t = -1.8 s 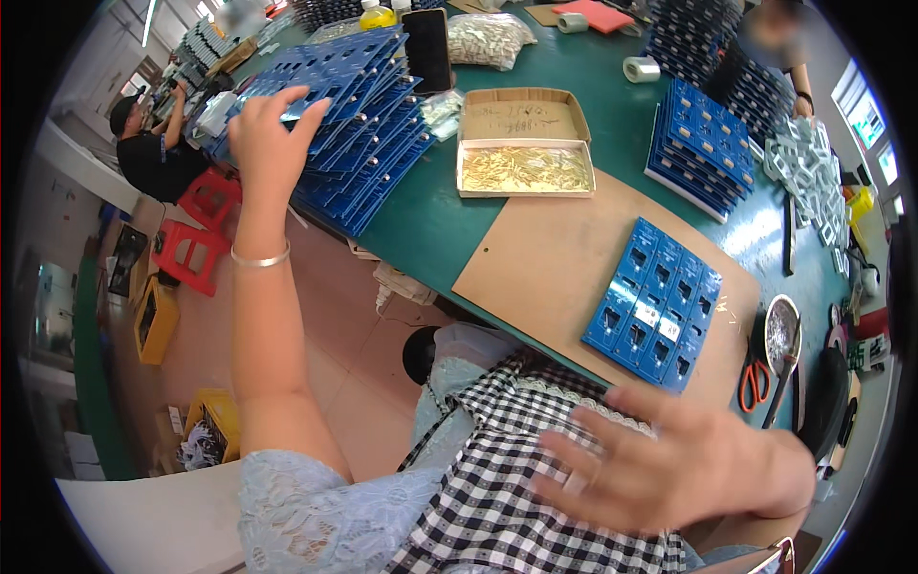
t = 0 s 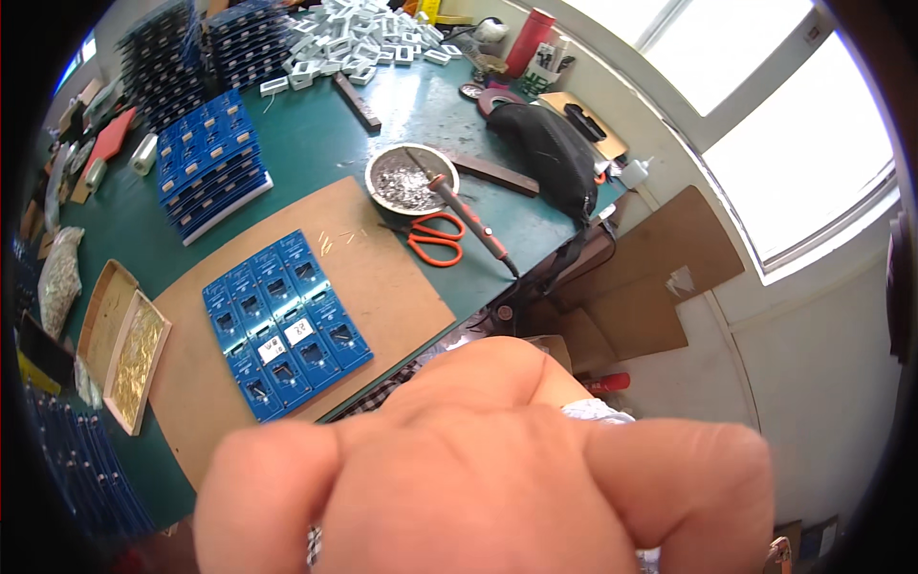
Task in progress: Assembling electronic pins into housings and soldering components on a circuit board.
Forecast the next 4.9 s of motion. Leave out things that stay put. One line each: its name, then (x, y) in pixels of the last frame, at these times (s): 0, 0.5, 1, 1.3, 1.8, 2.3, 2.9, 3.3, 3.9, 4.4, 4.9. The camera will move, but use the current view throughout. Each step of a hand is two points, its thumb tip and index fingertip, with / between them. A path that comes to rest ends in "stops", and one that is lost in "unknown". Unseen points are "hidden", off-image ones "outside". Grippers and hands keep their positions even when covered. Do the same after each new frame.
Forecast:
blue circuit board panel: hidden hidden (92, 347) (266, 297) (343, 283) (283, 254) (297, 313) (301, 318) (297, 319) (295, 326) (295, 336)
right hand: (723, 353)/(573, 407) (739, 363)/(607, 432) (451, 242)/(323, 269) (248, 299)/(203, 296) (274, 246)/(246, 264) (332, 216)/(325, 224) (344, 282)/(344, 269) (345, 291)/(342, 269) (339, 295)/(340, 266) (350, 297)/(351, 254) (361, 361)/(339, 292)

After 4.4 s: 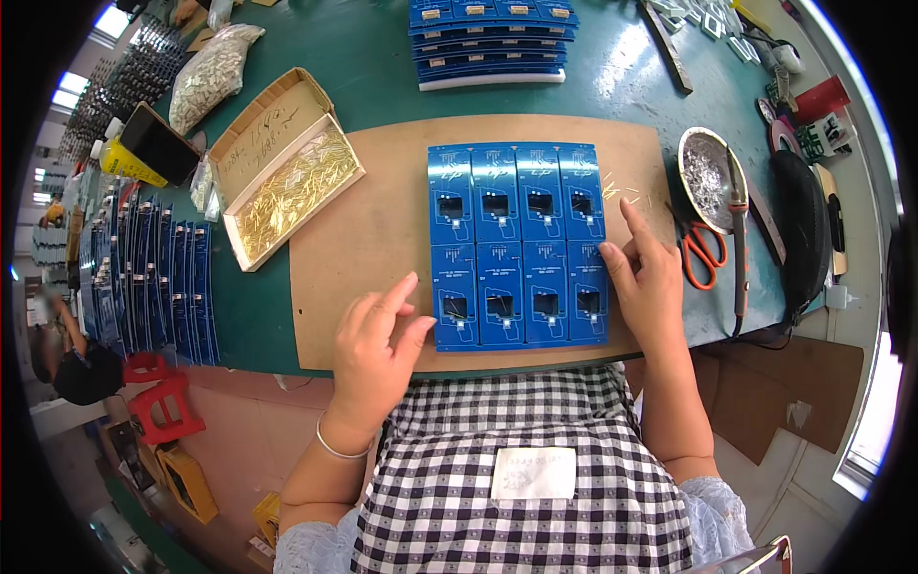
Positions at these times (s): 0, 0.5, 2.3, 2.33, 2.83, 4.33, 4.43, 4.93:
blue circuit board panel: (519, 241) (513, 251) (475, 272) (477, 270) (493, 268) stops
left hand: (427, 323)/(414, 276) (469, 355)/(447, 271) (439, 323)/(421, 260) (441, 325)/(424, 263) (451, 325)/(438, 265) (440, 336)/(415, 268) (452, 355)/(431, 277) (458, 376)/(432, 278)
right hand: (599, 252)/(622, 208) (572, 322)/(597, 245) (563, 302)/(574, 257) (563, 300)/(576, 255) (579, 293)/(591, 257) (573, 334)/(597, 251) (566, 357)/(588, 262) (556, 369)/(581, 264)

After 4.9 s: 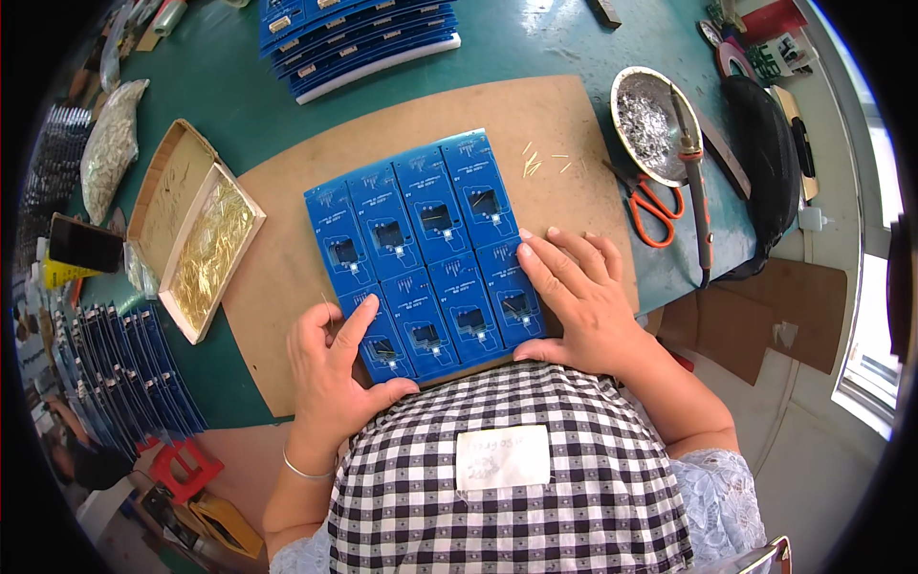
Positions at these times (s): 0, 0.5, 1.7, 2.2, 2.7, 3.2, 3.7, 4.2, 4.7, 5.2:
blue circuit board panel: (425, 264) (448, 256) (459, 252) (458, 255) (451, 258) (440, 258) (428, 261) (435, 253) (431, 254) (424, 248)
left hand: (418, 389)/(365, 300) (417, 395)/(380, 339) (423, 383)/(401, 354) (429, 389)/(401, 355) (420, 392)/(390, 348) (424, 333)/(396, 246) (460, 353)/(445, 261) (454, 350)/(441, 256) unknown
right hand: (515, 360)/(520, 248) (544, 344)/(562, 292) (569, 322)/(578, 290) (564, 314)/(578, 291) (566, 306)/(572, 243) (483, 291)/(484, 185) (498, 314)/(515, 213) (554, 333)/(545, 253) (532, 349)/(527, 289) (526, 341)/(535, 317)

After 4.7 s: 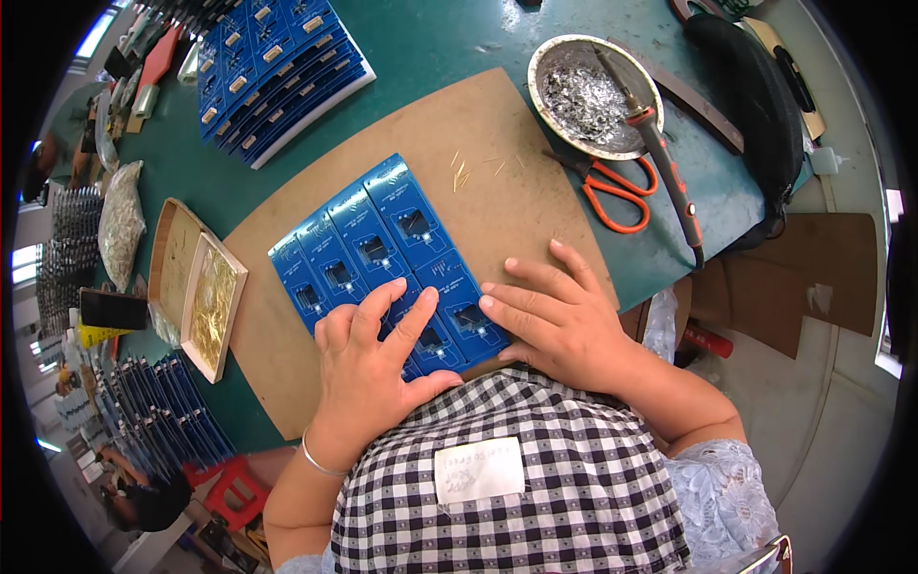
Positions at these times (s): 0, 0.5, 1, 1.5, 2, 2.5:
right hand: (509, 361)/(485, 303) (502, 354)/(504, 328) (499, 359)/(498, 333) (494, 359)/(512, 339) (498, 348)/(508, 324) (495, 351)/(496, 314)

